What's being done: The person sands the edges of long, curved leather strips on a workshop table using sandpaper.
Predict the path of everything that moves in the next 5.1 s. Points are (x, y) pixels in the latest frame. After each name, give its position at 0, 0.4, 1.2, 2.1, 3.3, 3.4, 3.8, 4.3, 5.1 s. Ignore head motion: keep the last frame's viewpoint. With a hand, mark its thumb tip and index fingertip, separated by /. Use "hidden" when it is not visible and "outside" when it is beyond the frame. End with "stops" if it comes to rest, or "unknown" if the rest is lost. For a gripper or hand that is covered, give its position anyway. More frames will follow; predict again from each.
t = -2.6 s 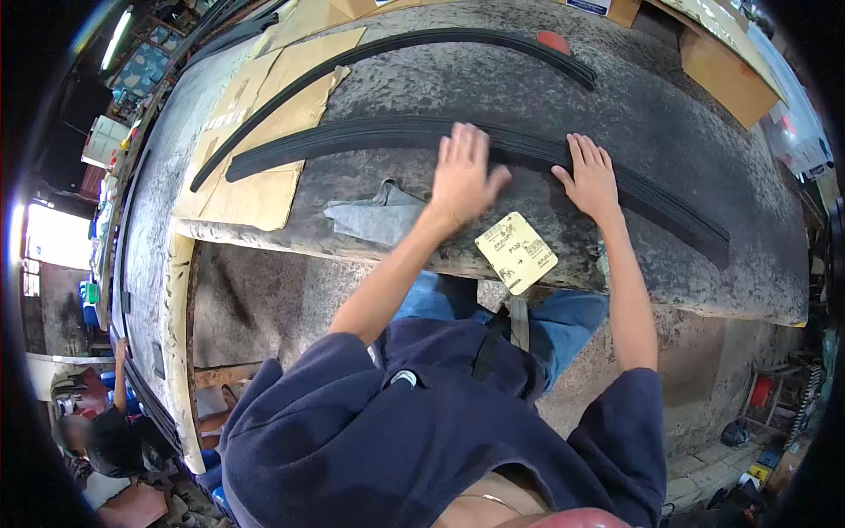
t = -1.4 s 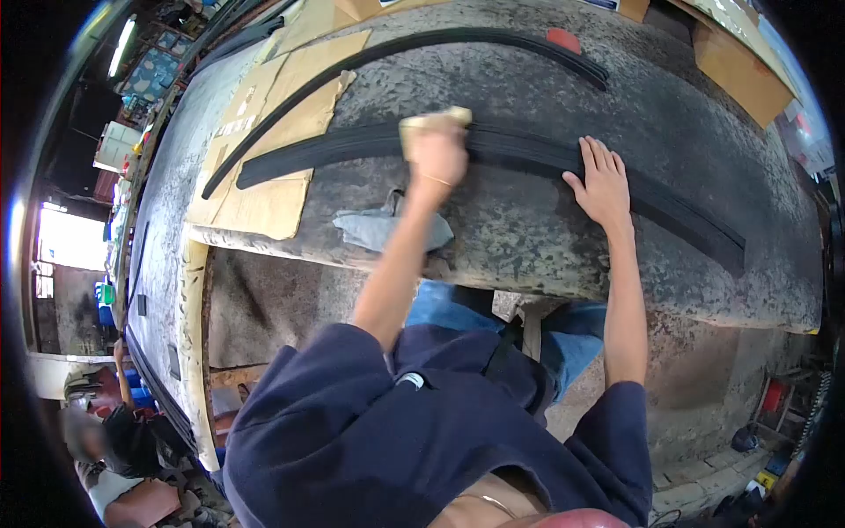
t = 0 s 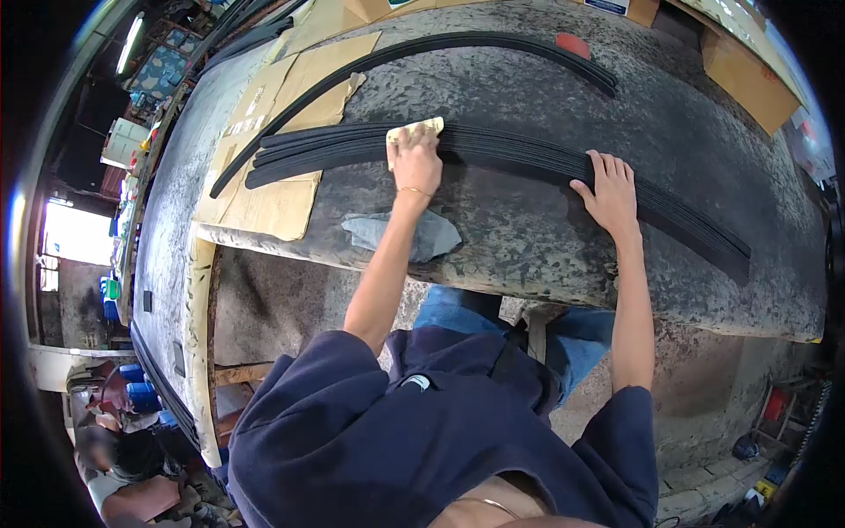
wide bundle of long black leather strips: (502, 147) (491, 149) (479, 148) (491, 149) (471, 149) (473, 148) (472, 150) (475, 149) (485, 149)
yellow sandpaper sheet: (415, 137) (468, 149) (511, 153) (396, 136) (506, 223) stops
left hand: (433, 143)/(431, 127) (471, 168)/(483, 143) (520, 173)/(524, 149) (412, 132)/(410, 123) (381, 164)/(362, 133) (338, 168)/(318, 145) (335, 176)/(310, 148) (479, 172)/(464, 128) (448, 163)/(442, 132)
right hand: (574, 180)/(593, 150) (575, 182)/(591, 154) (575, 182)/(591, 154) (575, 182)/(594, 154) (625, 212)/(647, 183) (668, 231)/(692, 209) (664, 244)/(692, 228) (512, 181)/(533, 138) (541, 175)/(564, 146)

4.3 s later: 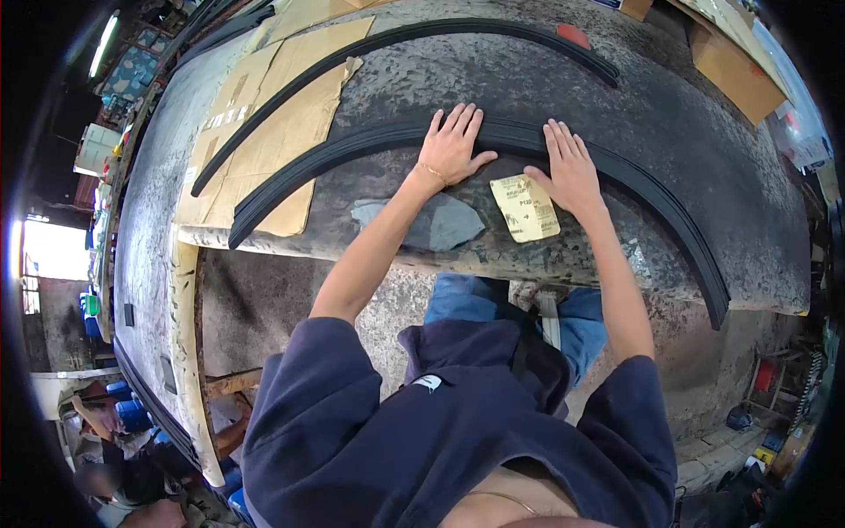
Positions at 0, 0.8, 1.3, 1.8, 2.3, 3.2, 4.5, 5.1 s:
wide bundle of long black leather strips: (491, 135) (500, 135) stops
left hand: (494, 158)/(478, 113) (463, 148)/(456, 117) (448, 146)/(428, 108) (511, 146)/(515, 116) (551, 165)/(548, 127) (488, 148)/(482, 117) (559, 157)/(561, 127) (550, 149)/(538, 109)
right hand: (529, 167)/(549, 125) (556, 161)/(576, 134) (571, 168)/(591, 132) (660, 201)/(679, 191) (579, 180)/(605, 139) unknown

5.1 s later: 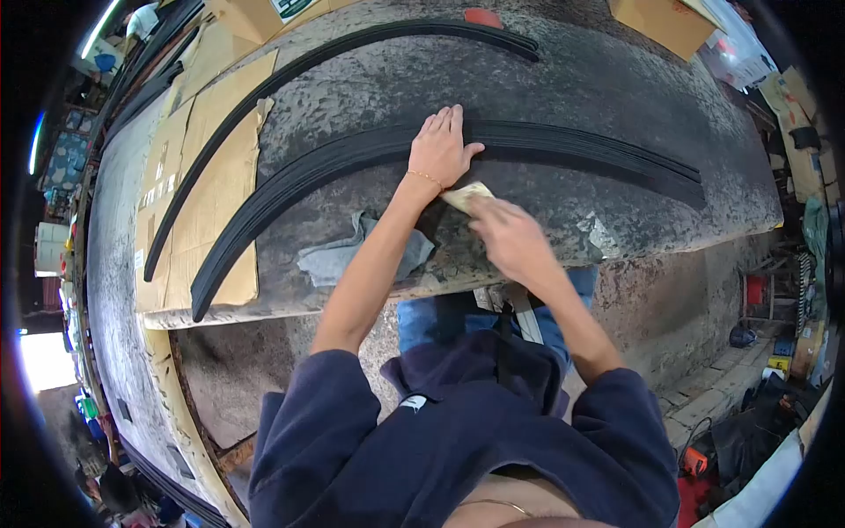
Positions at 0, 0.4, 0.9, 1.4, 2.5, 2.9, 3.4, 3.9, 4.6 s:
yellow sandpaper sheet: (471, 201) (518, 132) (505, 127) (488, 129) (608, 147) (558, 134) (610, 143) (565, 135) (487, 126)
left hand: (482, 144)/(460, 106) (480, 146)/(454, 106) (479, 152)/(448, 83) (475, 155)/(446, 83) (480, 156)/(454, 84) (477, 154)/(451, 81) (478, 157)/(451, 83) (417, 157)/(402, 121) unknown
right hand: (472, 232)/(476, 200) (493, 145)/(501, 128) (492, 141)/(492, 127) (479, 148)/(477, 133) (599, 153)/(600, 137) (557, 153)/(551, 131) (601, 148)/(599, 138) (553, 144)/(552, 134) (472, 142)/(479, 124)

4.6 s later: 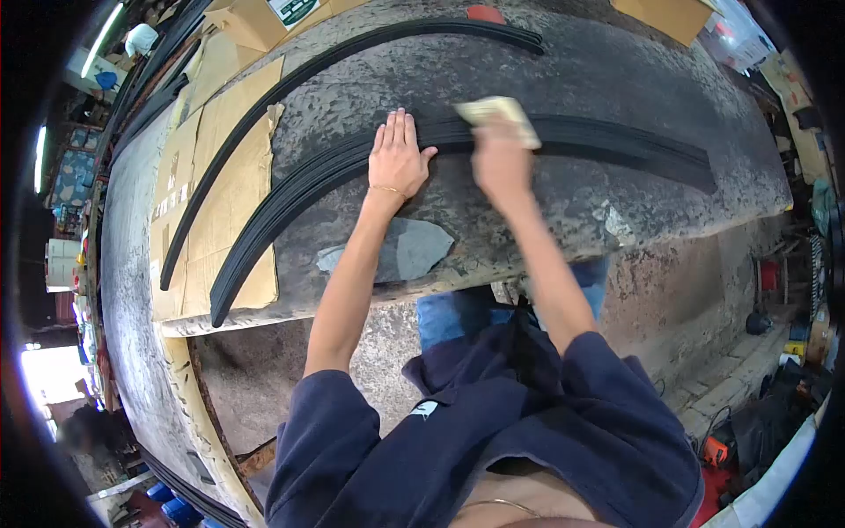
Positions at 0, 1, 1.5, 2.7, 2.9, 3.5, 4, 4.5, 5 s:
yellow sandpaper sheet: (499, 120) (556, 118) (557, 121) (449, 127) (596, 121) (499, 196) (515, 207) stops
right hand: (485, 136)/(490, 119) (538, 129)/(535, 125) (538, 130)/(541, 121) (434, 147)/(434, 129) (586, 132)/(582, 125) (493, 243)/(488, 202) (504, 159)/(512, 118) (581, 158)/(602, 126) (566, 162)/(583, 133)

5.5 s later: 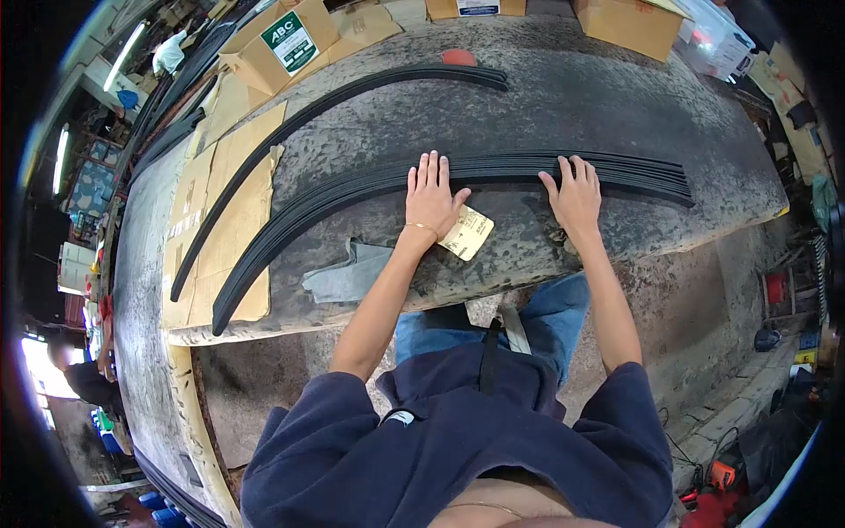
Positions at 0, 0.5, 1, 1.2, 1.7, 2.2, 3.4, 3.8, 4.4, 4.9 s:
yellow sandpaper sheet: (466, 231) (466, 231) (466, 231) (466, 231) (466, 231) (456, 233) (563, 146) (596, 150) (516, 156) (604, 152)
right hand: (542, 173)/(564, 158) (543, 177)/(566, 158) (541, 178)/(562, 157) (538, 175)/(560, 154) (538, 176)/(559, 154) (458, 249)/(486, 193) (562, 161)/(562, 155) (592, 163)/(590, 162) (512, 167)/(511, 157) (598, 164)/(602, 154)

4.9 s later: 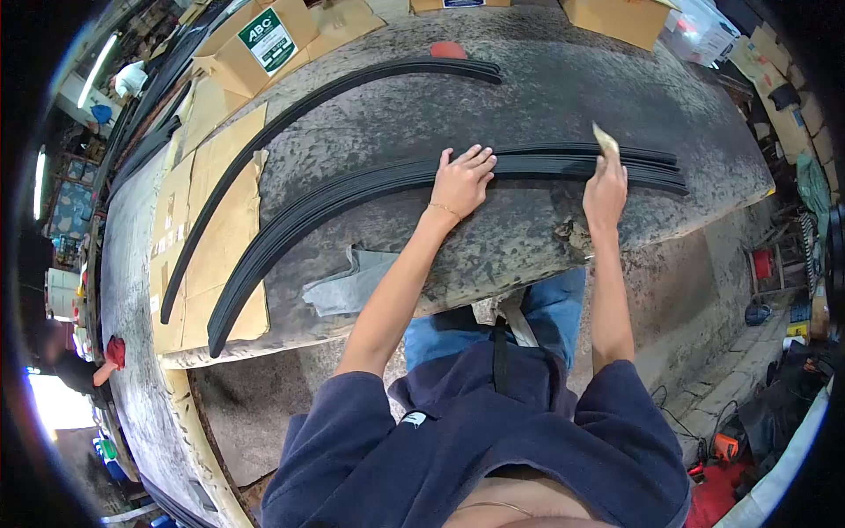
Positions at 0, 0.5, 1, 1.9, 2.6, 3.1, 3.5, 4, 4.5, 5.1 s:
wide bundle of long black leather strips: (424, 173) (430, 171) (425, 170) (425, 170) (426, 173) (406, 172) (399, 176) (401, 175) (371, 178) (360, 175)
yellow sandpaper sheet: (606, 147) (540, 147) (577, 145) (506, 236) stops
left hand: (489, 175)/(492, 159) (487, 178)/(489, 157) (485, 173)/(487, 154) (499, 188)/(478, 146) (471, 186)/(464, 155) (426, 184)/(397, 156) (403, 192)/(390, 163) (305, 220)/(271, 208) (290, 233)/(264, 228) (287, 246)/(254, 238)
right hand: (600, 159)/(603, 148) (548, 168)/(541, 151) (588, 163)/(584, 154) (506, 183)/(516, 145) (552, 175)/(558, 148) (451, 191)/(455, 150) (453, 190)/(455, 147) (454, 184)/(455, 149) (460, 178)/(458, 150) (366, 203)/(358, 160)

